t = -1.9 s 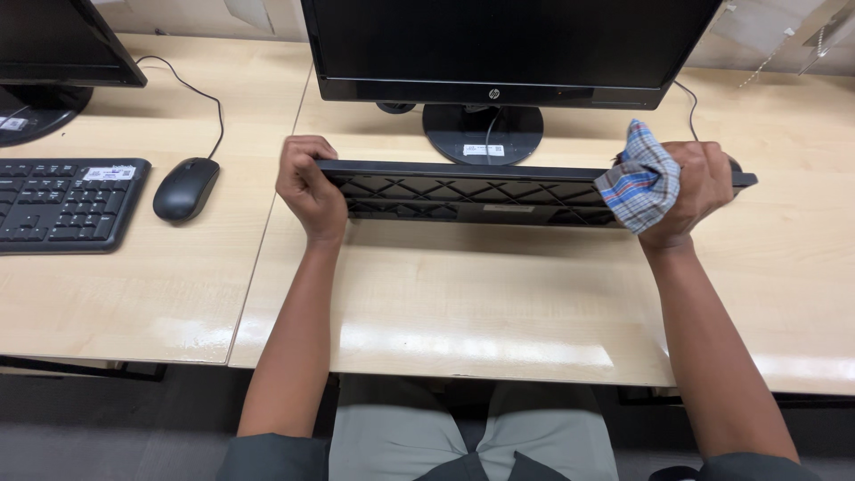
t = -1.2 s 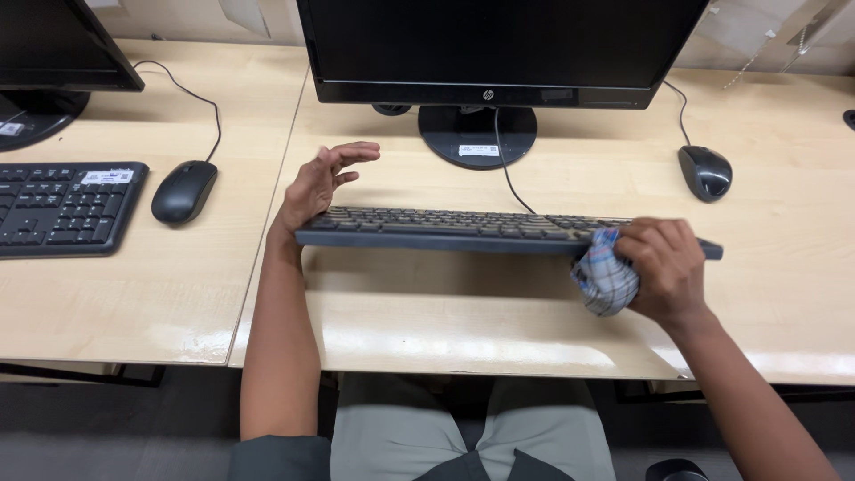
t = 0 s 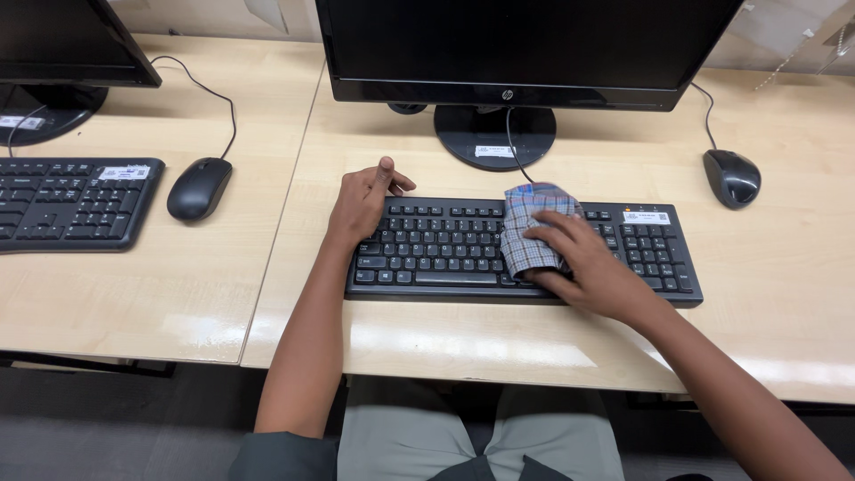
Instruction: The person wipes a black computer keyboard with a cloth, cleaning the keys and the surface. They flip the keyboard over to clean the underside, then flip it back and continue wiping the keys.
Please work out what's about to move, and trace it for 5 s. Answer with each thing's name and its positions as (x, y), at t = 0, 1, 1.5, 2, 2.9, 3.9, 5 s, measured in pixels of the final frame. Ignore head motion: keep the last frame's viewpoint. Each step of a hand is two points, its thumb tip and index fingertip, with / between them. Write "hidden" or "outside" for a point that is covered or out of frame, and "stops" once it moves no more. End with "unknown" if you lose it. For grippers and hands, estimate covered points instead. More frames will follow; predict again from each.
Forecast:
blue-grey plaid cloth: (537, 228) (448, 245) (461, 229) (447, 206) (382, 210) (360, 228) (465, 244)
left hand: (390, 158)/(409, 193) (386, 158)/(406, 198) (384, 155)/(408, 196) (319, 149)/(399, 167) (294, 157)/(376, 138) (280, 153)/(366, 130) (366, 145)/(388, 176)
right hand: (533, 280)/(530, 237) (471, 294)/(421, 251) (453, 281)/(435, 236) (443, 205)/(448, 173) (378, 209)/(375, 183) (363, 221)/(361, 194) (461, 267)/(463, 227)

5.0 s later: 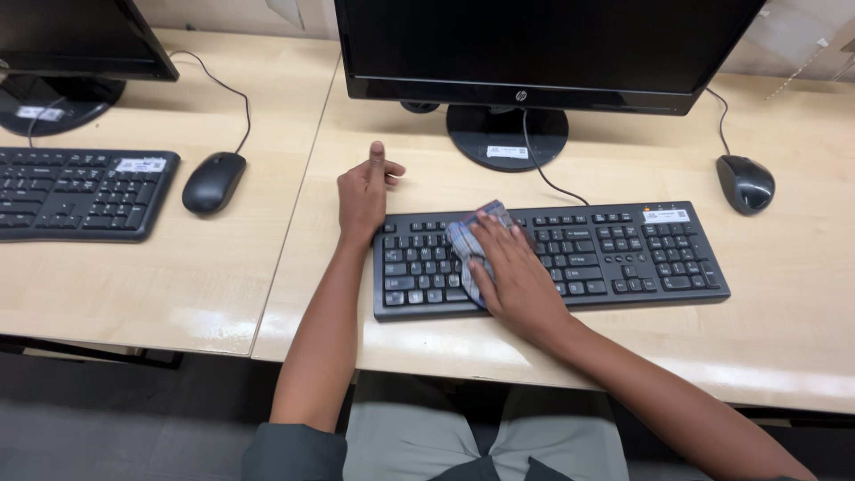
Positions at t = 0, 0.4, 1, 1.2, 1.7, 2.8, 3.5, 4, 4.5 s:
black computer keyboard: (546, 259) (541, 232) stops
blue-grey plaid cloth: (478, 244) (458, 235) (427, 233) (434, 186) (467, 197) (501, 243) (471, 245) (467, 249) (476, 241)
left hand: (383, 143)/(402, 174) (402, 158)/(417, 175) (387, 153)/(418, 180) (386, 152)/(416, 178) (393, 158)/(419, 176) (391, 157)/(420, 178) (380, 152)/(419, 179) (385, 154)/(419, 179) (445, 196)/(426, 177)
right hand: (474, 267)/(477, 228) (453, 253)/(452, 220) (432, 246)/(425, 226) (434, 179)/(427, 162) (465, 209)/(455, 182) (516, 262)/(481, 245) (481, 267)/(453, 247) (485, 280)/(453, 256) (480, 268)/(460, 241)

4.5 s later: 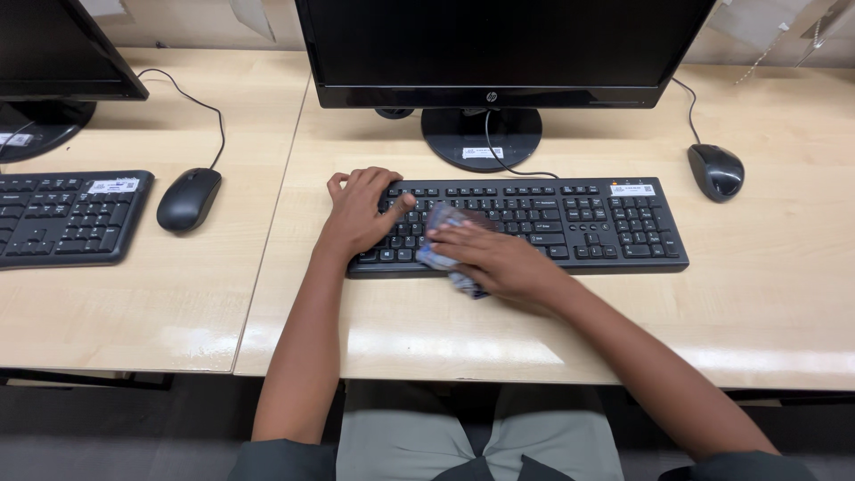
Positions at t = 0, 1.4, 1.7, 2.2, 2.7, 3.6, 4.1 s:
black computer keyboard: (517, 226) (495, 238) (495, 239) (493, 241) stops
blue-grey plaid cloth: (450, 243) (484, 234) (472, 234) (482, 212) (466, 222) (483, 266) (510, 223)
left hand: (416, 200)/(398, 182) (444, 300)/(433, 190) (442, 302)/(432, 194) (441, 304)/(433, 195) (442, 301)/(435, 197) (441, 303)/(433, 195) (471, 305)/(460, 189)
right hand: (456, 270)/(434, 244) (483, 238)/(471, 221) (473, 245)/(459, 226) (488, 223)/(469, 219) (468, 236)/(454, 226) (494, 280)/(470, 276) (511, 240)/(496, 211)

